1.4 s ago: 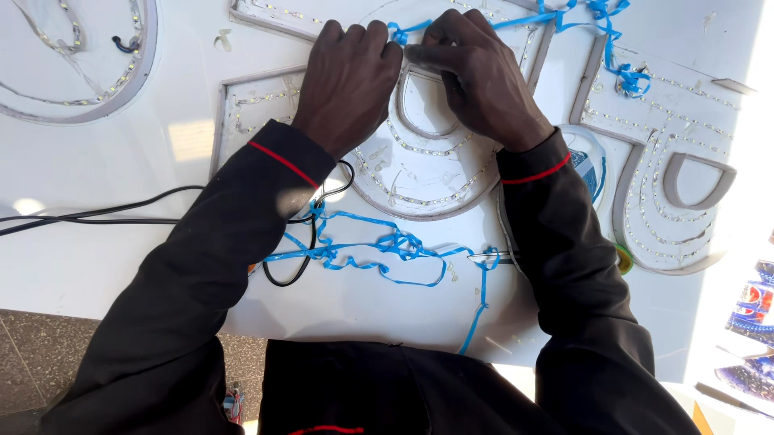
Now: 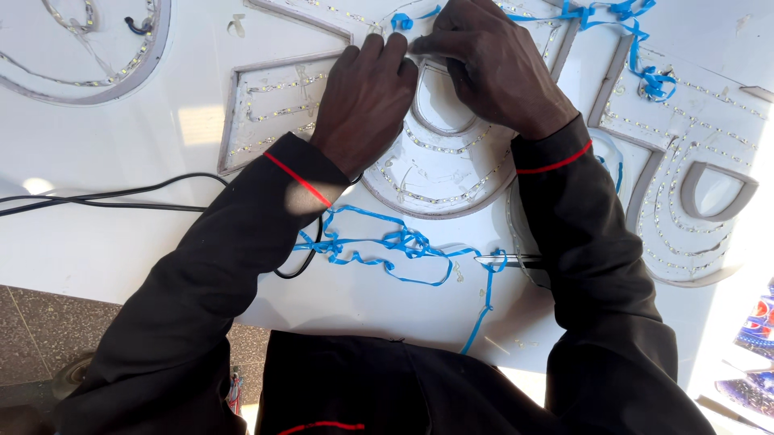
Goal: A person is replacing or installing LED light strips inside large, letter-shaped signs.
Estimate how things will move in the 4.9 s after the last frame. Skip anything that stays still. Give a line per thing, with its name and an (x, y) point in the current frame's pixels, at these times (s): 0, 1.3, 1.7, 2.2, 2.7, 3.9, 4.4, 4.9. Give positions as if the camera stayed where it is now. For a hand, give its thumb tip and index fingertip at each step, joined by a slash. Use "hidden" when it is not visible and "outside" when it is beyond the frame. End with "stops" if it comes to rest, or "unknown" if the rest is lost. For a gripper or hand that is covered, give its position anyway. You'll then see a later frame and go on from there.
white LED strip: (412, 53) (402, 69) (403, 87) (384, 116) (399, 82) (379, 122) stops
curly blue backing tape: (550, 17) (534, 96) (540, 101) (486, 97) stops
left hand: (383, 75)/(397, 81) (375, 81)/(391, 68) (402, 44)/(398, 47) (410, 50)/(401, 32) (409, 55)/(401, 35) (399, 83)/(400, 43) (391, 77)/(400, 49) (395, 88)/(405, 46)
right hand: (452, 51)/(413, 51) (541, 98)/(540, 122) (419, 103)/(427, 72) (404, 196)/(411, 202) (410, 102)/(410, 96) (374, 189)/(371, 158) (371, 191)/(367, 162) (378, 196)/(370, 163)

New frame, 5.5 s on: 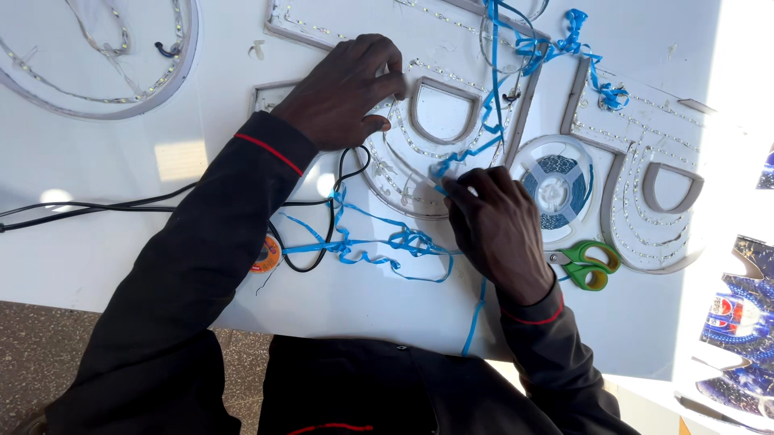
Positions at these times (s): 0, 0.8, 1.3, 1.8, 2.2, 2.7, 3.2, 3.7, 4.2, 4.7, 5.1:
white LED strip: (397, 151) (382, 136) (383, 138) (388, 131) (388, 130) (389, 144) (381, 150) (380, 153) (382, 153) (390, 144) (391, 144)
curly blue backing tape: (489, 121) (505, 121) stops
left hand: (386, 128)/(396, 95) (371, 71)/(376, 61) (371, 78)/(371, 69) (372, 74)/(374, 75) (374, 80)/(376, 72) (382, 120)/(387, 94) (375, 138)/(376, 131) (381, 136)/(381, 149) (381, 140)/(378, 145) (379, 132)/(378, 137) (373, 127)/(380, 140)
right hand: (449, 201)/(446, 182) (382, 173)/(380, 148) (382, 172)/(379, 146) (385, 170)/(381, 143) (387, 170)/(386, 141) (401, 171)/(394, 161) (395, 176)/(388, 159) (396, 172)/(382, 166) (404, 176)/(384, 169) (414, 162)/(399, 156) (409, 169)/(398, 156)

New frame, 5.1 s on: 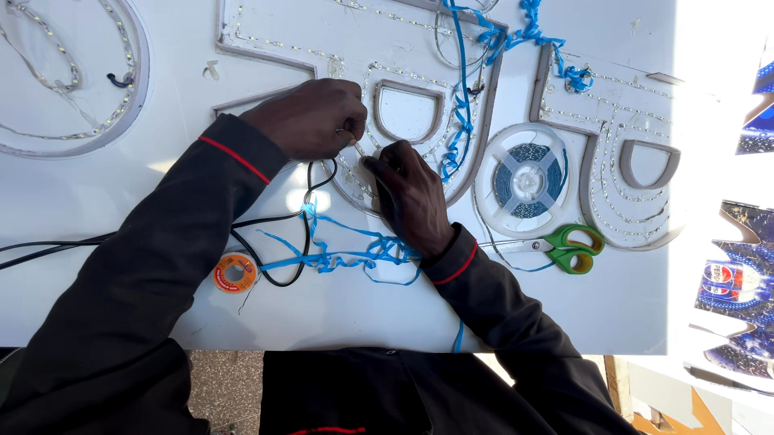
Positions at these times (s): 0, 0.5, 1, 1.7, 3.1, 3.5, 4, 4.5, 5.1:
white LED strip: (359, 149) (359, 149) (360, 147) (374, 170) (396, 176) (408, 178) (405, 175) (412, 176) (424, 169)
left hand: (340, 133)/(348, 145) (350, 145)/(350, 102) (344, 126)/(348, 105) (357, 177)/(382, 155) (369, 193)/(377, 182) (405, 223)/(393, 178) (401, 223)/(388, 177) (420, 228)/(399, 177) (429, 232)/(413, 172)
right hand: (379, 171)/(366, 160) (379, 175)/(364, 162) (379, 171)/(364, 162) (385, 179)/(382, 180) (415, 182)/(401, 180) (431, 182)/(418, 184) (433, 180)/(418, 181) (433, 177)/(422, 179) (453, 180)/(439, 172)

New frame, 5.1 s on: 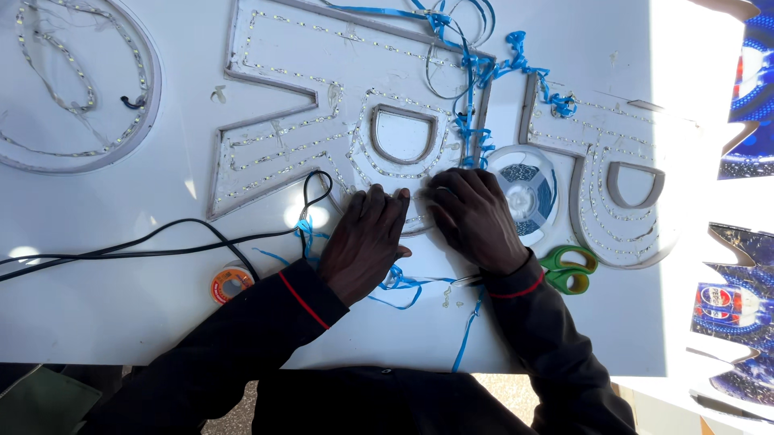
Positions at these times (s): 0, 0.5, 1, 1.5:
white LED strip: (417, 193) (418, 198) (435, 187) (439, 189)
left hand: (423, 253)/(407, 196) (437, 256)/(413, 203) (444, 251)/(422, 198) (440, 248)/(427, 196)
right hand: (446, 203)/(432, 195) (436, 193)/(433, 203) (457, 190)/(452, 184) (451, 187)/(454, 189)

